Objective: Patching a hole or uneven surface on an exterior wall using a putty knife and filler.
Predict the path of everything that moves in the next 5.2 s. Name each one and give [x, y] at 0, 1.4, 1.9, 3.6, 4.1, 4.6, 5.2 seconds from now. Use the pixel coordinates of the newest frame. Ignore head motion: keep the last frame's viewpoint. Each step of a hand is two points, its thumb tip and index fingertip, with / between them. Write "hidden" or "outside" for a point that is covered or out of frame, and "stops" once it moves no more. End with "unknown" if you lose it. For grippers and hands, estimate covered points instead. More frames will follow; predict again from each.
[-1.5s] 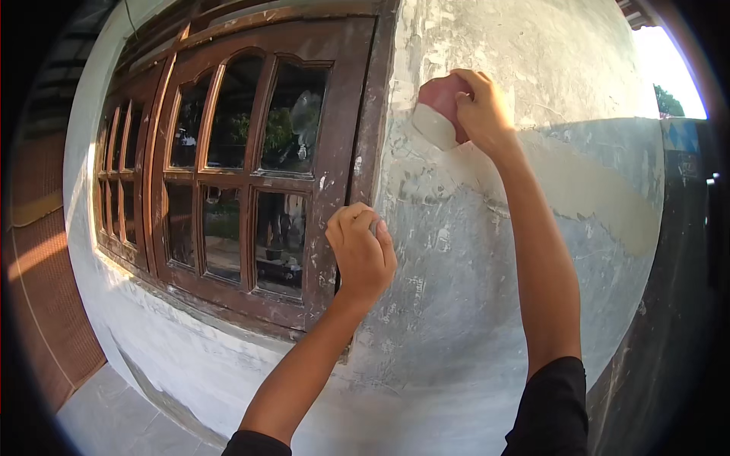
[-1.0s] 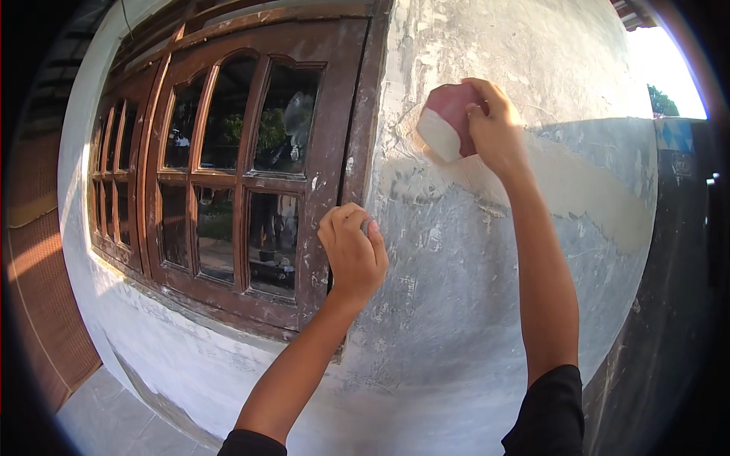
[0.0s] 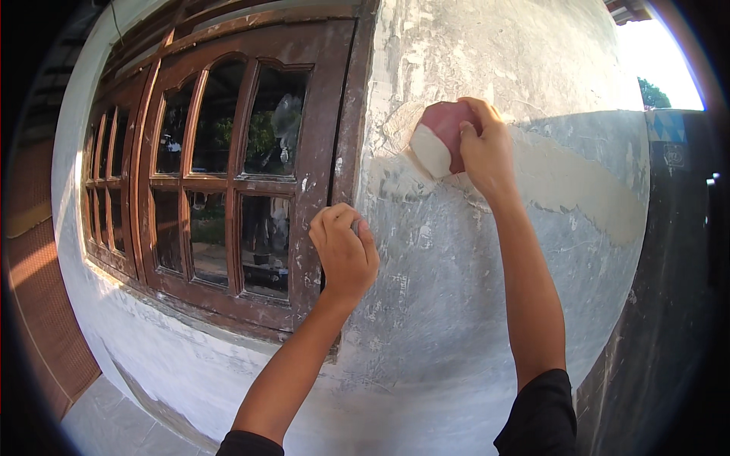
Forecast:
red plastic putty scraper: [443, 138] [448, 128] [463, 136] [460, 133] [486, 131] [436, 138] [485, 134]
right hand: [464, 124]/[462, 103] [469, 113]/[467, 92] [481, 120]/[477, 99] [487, 117]/[482, 99] [503, 119]/[501, 101] [467, 118]/[464, 98] [499, 124]/[500, 108]

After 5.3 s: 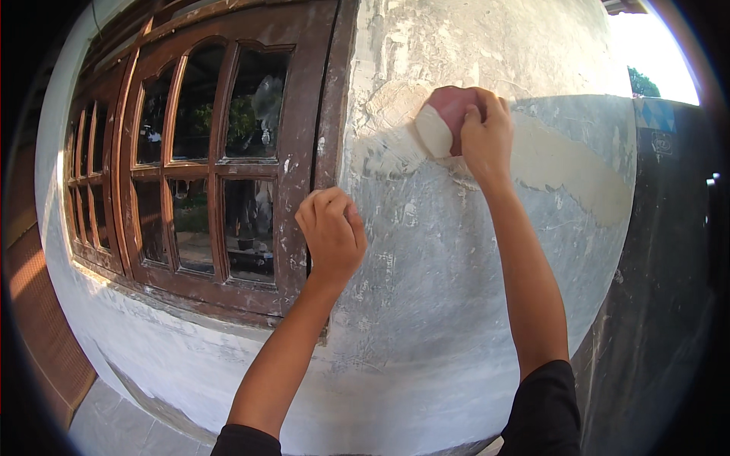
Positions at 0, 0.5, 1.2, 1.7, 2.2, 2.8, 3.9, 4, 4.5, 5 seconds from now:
red plastic putty scraper: [446, 121] [535, 185] [597, 317] [595, 395] [563, 448] outside outside outside outside outside
left hand: [350, 204]/[347, 193] [405, 284]/[418, 281] [535, 382]/[545, 378] [543, 426]/[551, 422] outside/[526, 452] outside outside outside outside outside
right hand: [474, 105]/[475, 91] [557, 185]/[557, 178] [610, 321]/[610, 315] [602, 395]/[603, 393] [569, 448]/[570, 446] outside/[556, 455] outside outside outside outside

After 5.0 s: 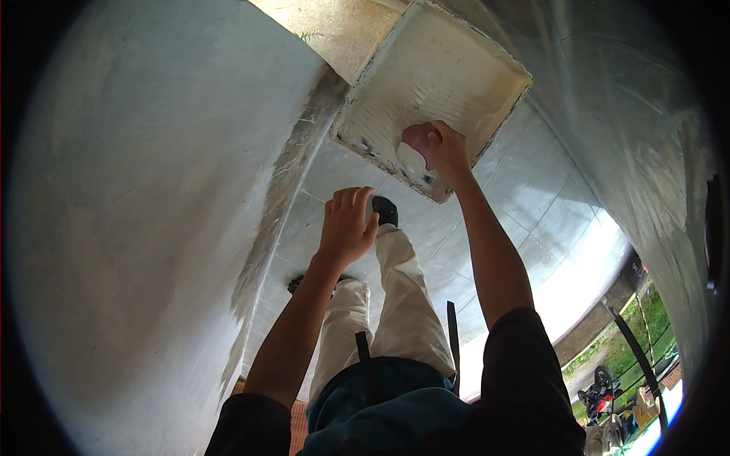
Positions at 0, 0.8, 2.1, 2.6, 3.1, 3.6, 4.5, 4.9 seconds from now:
red plastic putty scraper: [416, 145] [416, 154] [279, 216] [126, 399] hidden hidden hidden hidden
left hand: [374, 216]/[370, 189] [364, 224]/[360, 198] [200, 296]/[184, 292] [111, 436]/[105, 449] unknown
right hand: [429, 133]/[430, 125] [425, 139]/[422, 128] [316, 227]/[298, 193] [153, 415]/[120, 401] unknown

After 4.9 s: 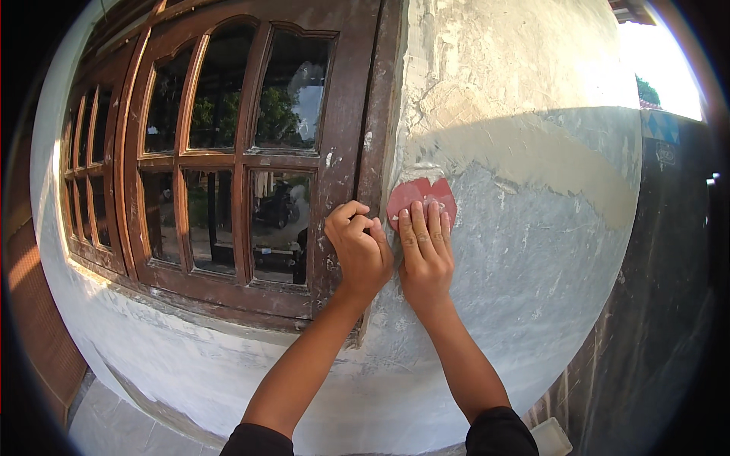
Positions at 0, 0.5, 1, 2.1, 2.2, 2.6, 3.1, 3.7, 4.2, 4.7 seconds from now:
red plastic putty scraper: [422, 204] [444, 245] [451, 152] [458, 116] [449, 123] [454, 134] [432, 160] [480, 161] [495, 166] [484, 167]
left hand: [373, 220]/[370, 217] [377, 218]/[372, 212] [404, 217]/[388, 200] [410, 220]/[394, 203] [407, 221]/[391, 203] [408, 221]/[392, 203] [410, 220]/[393, 204] [407, 219]/[388, 204] stops
right hand: [403, 237]/[405, 210] [449, 269]/[440, 244] [472, 143]/[459, 109] [473, 112]/[468, 83] [470, 116]/[464, 86] [476, 129]/[477, 101] [470, 154]/[476, 129] [495, 161]/[504, 141] [506, 165]/[519, 144] [497, 170]/[510, 150]

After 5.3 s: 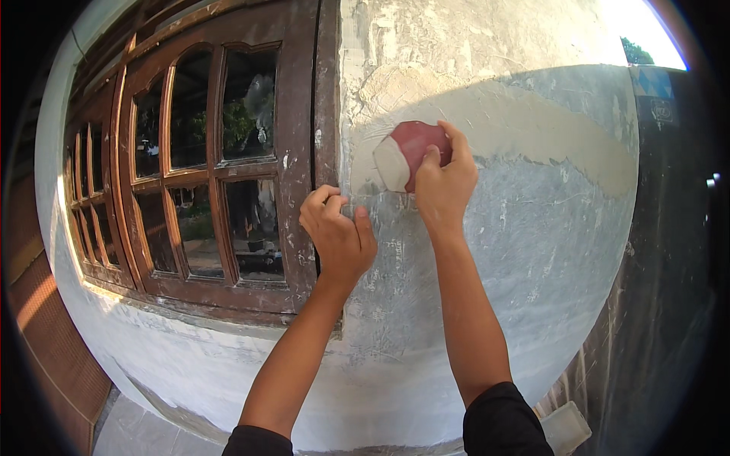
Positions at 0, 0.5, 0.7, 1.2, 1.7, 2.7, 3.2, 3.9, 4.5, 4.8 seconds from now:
red plastic putty scraper: [408, 156] [429, 163] [406, 167] [432, 150] [435, 142] [458, 160] [473, 154] [415, 144] [444, 154] [419, 151]
right hand: [441, 149]/[449, 126] [446, 158]/[457, 137] [437, 161]/[446, 140] [461, 148]/[471, 133] [461, 138]/[472, 126] [472, 151]/[480, 137] [486, 145]/[494, 135] [446, 136]/[453, 123] [467, 145]/[475, 132] [452, 142]/[459, 129]

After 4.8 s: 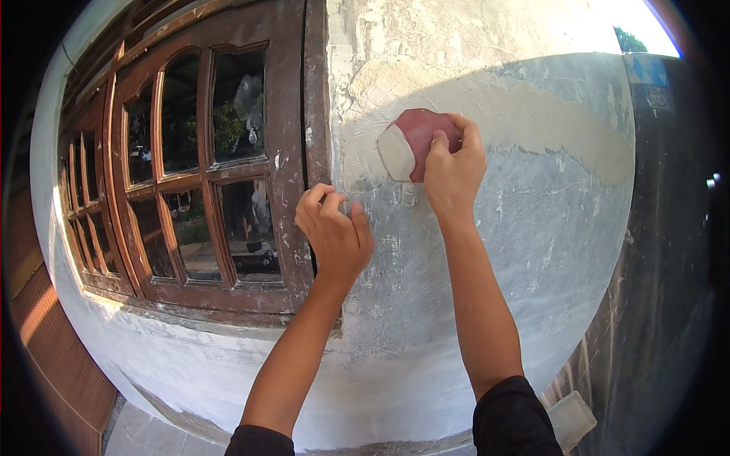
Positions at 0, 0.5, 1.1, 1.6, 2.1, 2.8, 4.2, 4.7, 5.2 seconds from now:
red plastic putty scraper: [414, 145] [440, 141] [465, 154] [470, 154] [451, 143] [461, 149] [447, 152] [487, 236] [562, 317]
left hand: [355, 205]/[338, 193] [359, 206]/[343, 194] [359, 207]/[344, 195] [357, 207]/[342, 195] [361, 205]/[346, 192] [361, 206]/[346, 193] [363, 206]/[350, 193] [440, 272]/[443, 264] [522, 336]/[534, 332]
right hand: [447, 135]/[454, 121] [465, 135]/[472, 124] [479, 143]/[486, 136] [489, 147]/[497, 138] [475, 136]/[483, 126] [481, 137]/[488, 129] [475, 146]/[481, 137] [510, 238]/[513, 233] [575, 318]/[576, 315]

